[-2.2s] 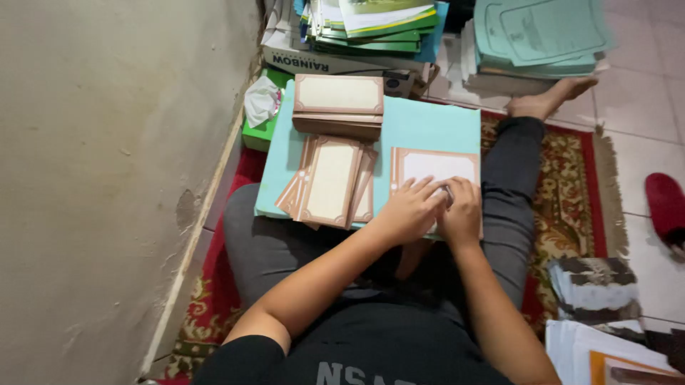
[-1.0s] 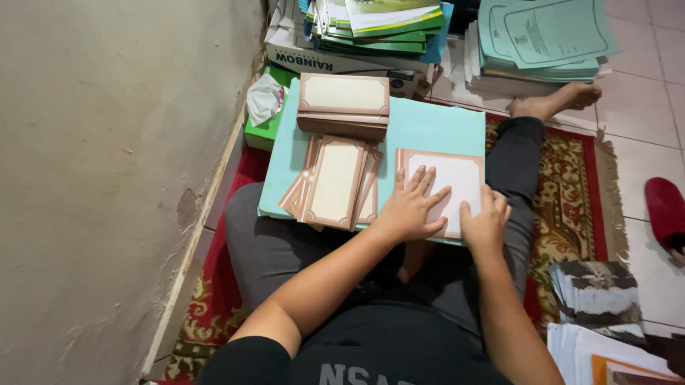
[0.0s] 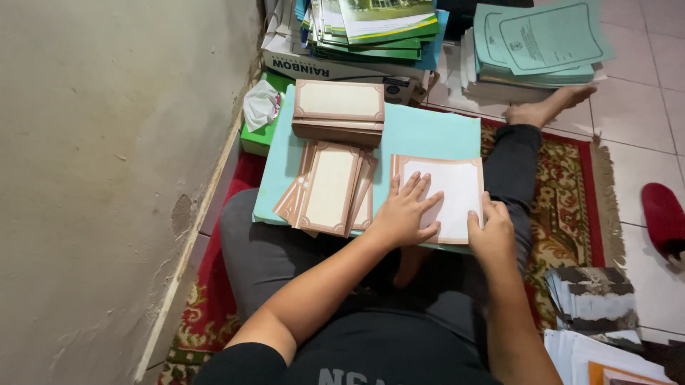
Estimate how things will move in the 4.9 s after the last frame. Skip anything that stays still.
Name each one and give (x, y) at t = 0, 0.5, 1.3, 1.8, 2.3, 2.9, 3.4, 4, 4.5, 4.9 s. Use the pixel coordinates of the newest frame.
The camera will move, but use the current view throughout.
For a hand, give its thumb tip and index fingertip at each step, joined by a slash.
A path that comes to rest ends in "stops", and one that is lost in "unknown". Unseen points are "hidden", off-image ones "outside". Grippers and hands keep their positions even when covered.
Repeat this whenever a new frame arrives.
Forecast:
brown-bordered invitation card: (439, 197) (435, 194) (436, 195) (435, 195) (446, 196) (427, 195) (442, 196) (425, 193) (419, 190) (417, 196)
left hand: (438, 225)/(442, 195) (441, 209)/(440, 202) (446, 213)/(442, 201) (441, 212)/(435, 205) (446, 222)/(438, 192) (430, 240)/(435, 197) (439, 238)/(443, 197) (426, 217)/(435, 210) (431, 210)/(447, 188) (430, 194)/(444, 175)
right hand: (473, 213)/(484, 193) (448, 212)/(442, 201) (446, 214)/(445, 200) (449, 215)/(453, 192) (441, 220)/(457, 195) (450, 245)/(444, 202) (482, 235)/(475, 192) (426, 266)/(437, 218) (417, 257)/(424, 227) (434, 257)/(431, 226)

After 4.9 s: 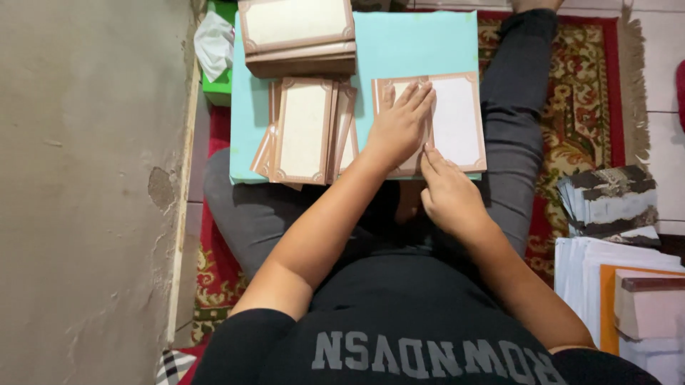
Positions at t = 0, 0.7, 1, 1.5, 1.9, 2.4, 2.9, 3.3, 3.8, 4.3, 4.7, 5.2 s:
brown-bordered invitation card: (405, 124) (405, 127) (404, 129) (403, 128) (404, 129) (405, 128) (405, 128) (404, 129) (403, 128) (405, 123) (406, 123) (381, 125)
left hand: (419, 120)/(434, 93) (420, 117)/(424, 87) (420, 118)/(423, 90) (419, 118)/(420, 88) (420, 118)/(421, 85) (419, 118)/(418, 84) (419, 120)/(417, 85) (421, 115)/(422, 83) (425, 112)/(425, 81) (430, 158)/(429, 128) (431, 187)/(434, 155) (391, 185)/(400, 161)
right hand: (429, 190)/(423, 156) (438, 134)/(431, 101) (435, 128)/(429, 94) (433, 128)/(429, 97) (438, 167)/(432, 128) (427, 114)/(418, 84) (436, 152)/(422, 120) (432, 125)/(425, 89) (435, 140)/(430, 103) (434, 105)/(430, 73) (448, 88)/(443, 66) (439, 88)/(442, 67)

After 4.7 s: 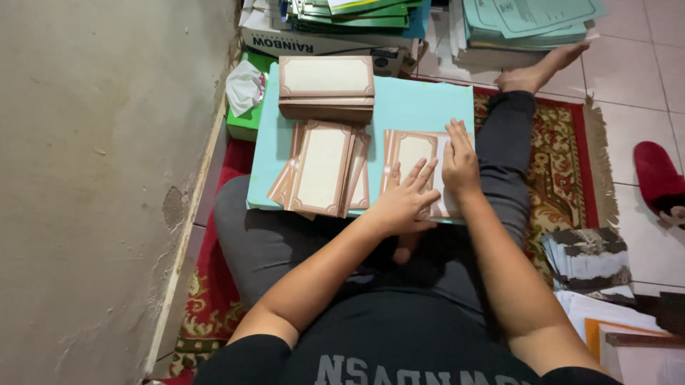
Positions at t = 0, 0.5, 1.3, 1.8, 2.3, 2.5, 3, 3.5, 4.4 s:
brown-bordered invitation card: (411, 169) (395, 166) (316, 165) stops
brown-bordered invitation card: (444, 174) (444, 174) (444, 174) (442, 171) (442, 167) (437, 165) (435, 162) (438, 160) (416, 165)
left hand: (431, 228)/(436, 198) (402, 217)/(413, 196) (432, 193)/(431, 162) (438, 206)/(438, 166) (439, 203)/(435, 166) (437, 179)/(434, 168) (432, 176)/(430, 167) (436, 209)/(433, 168) (431, 177)/(434, 158)
right hand: (449, 142)/(445, 125) (442, 142)/(445, 125) (440, 151)/(439, 144) (460, 197)/(476, 179) (458, 194)/(475, 163) (440, 198)/(440, 174) (450, 188)/(447, 172) (456, 192)/(452, 167) (422, 229)/(415, 187)

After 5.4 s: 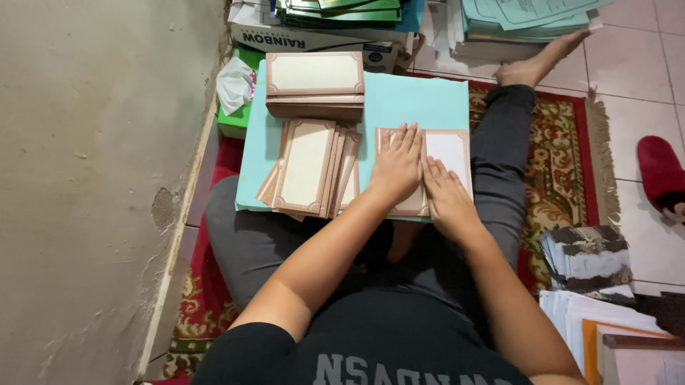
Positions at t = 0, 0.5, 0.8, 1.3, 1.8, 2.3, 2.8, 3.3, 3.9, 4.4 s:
left hand: (419, 160)/(421, 132) (416, 158)/(415, 132) (416, 157)/(416, 132) (416, 158)/(415, 133) (415, 157)/(416, 133) (422, 157)/(425, 134) (417, 176)/(417, 149) (427, 164)/(428, 138) (418, 232)/(430, 194) (415, 227)/(431, 205)
right hand: (431, 197)/(422, 164) (429, 183)/(420, 150) (432, 207)/(423, 172) (429, 179)/(426, 144) (431, 183)/(425, 150) (432, 192)/(428, 159) (426, 178)/(422, 147) (433, 204)/(431, 172) (444, 168)/(437, 168) (449, 164)/(442, 160)

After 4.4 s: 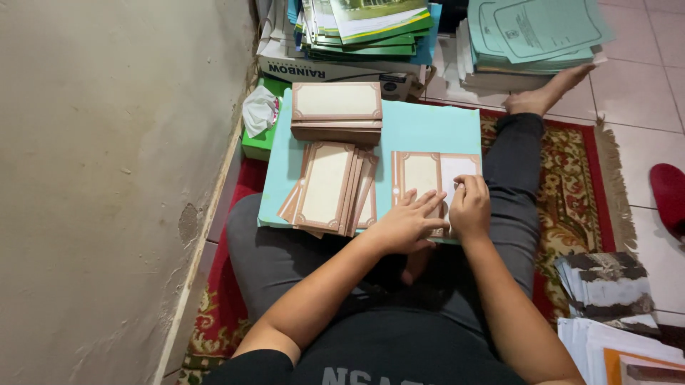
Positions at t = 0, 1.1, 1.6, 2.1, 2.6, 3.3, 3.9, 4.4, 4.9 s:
brown-bordered invitation card: (417, 190) (336, 183) stops
brown-bordered invitation card: (457, 179) (457, 179) (457, 179) (457, 179) (441, 193) (433, 187) (435, 186) (435, 190) (442, 188)
brown-bordered invitation sheets: hidden hidden hidden hidden hidden (449, 185) (453, 184) (467, 191) (466, 187)
left hand: (430, 247)/(445, 225) (362, 240)/(362, 204) (432, 214)/(445, 199) (442, 227)/(448, 195) (441, 218)/(441, 196) (445, 198)/(444, 198) (444, 197)/(445, 196) (433, 196)/(434, 196) (446, 223)/(442, 193)
right hand: (463, 186)/(456, 182) (454, 191)/(453, 186) (452, 190)/(452, 184) (454, 193)/(454, 184) (470, 215)/(488, 199) (434, 222)/(448, 192) (433, 217)/(447, 192) (479, 222)/(488, 200) (467, 203)/(491, 181)

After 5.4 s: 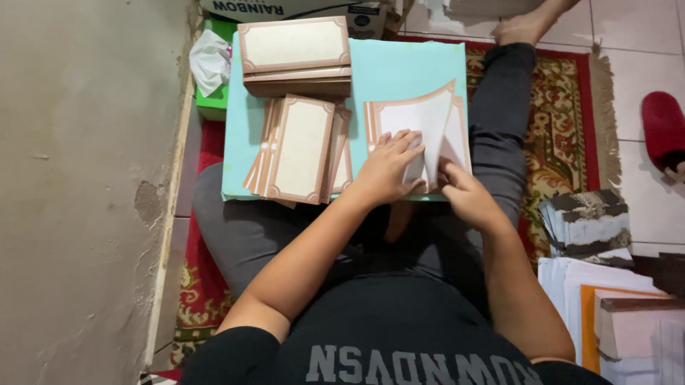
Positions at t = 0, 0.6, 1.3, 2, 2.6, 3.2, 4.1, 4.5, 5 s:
brown-bordered invitation card: (414, 142) (424, 143) (401, 140) (392, 147) stops
left hand: (420, 184)/(425, 147) (424, 188)/(426, 146) (415, 168)/(438, 150) (413, 137)/(414, 104) (407, 136)/(407, 104) (410, 135)/(407, 106) (418, 137)/(422, 110) (420, 133)/(421, 106) (421, 129)/(418, 102)
right hand: (442, 189)/(423, 172) (447, 183)/(445, 150) (400, 208)/(396, 171) (421, 170)/(415, 137) (425, 163)/(415, 131) (429, 174)/(421, 136) (427, 177)/(424, 143) (428, 175)/(422, 142) (426, 160)/(424, 131)

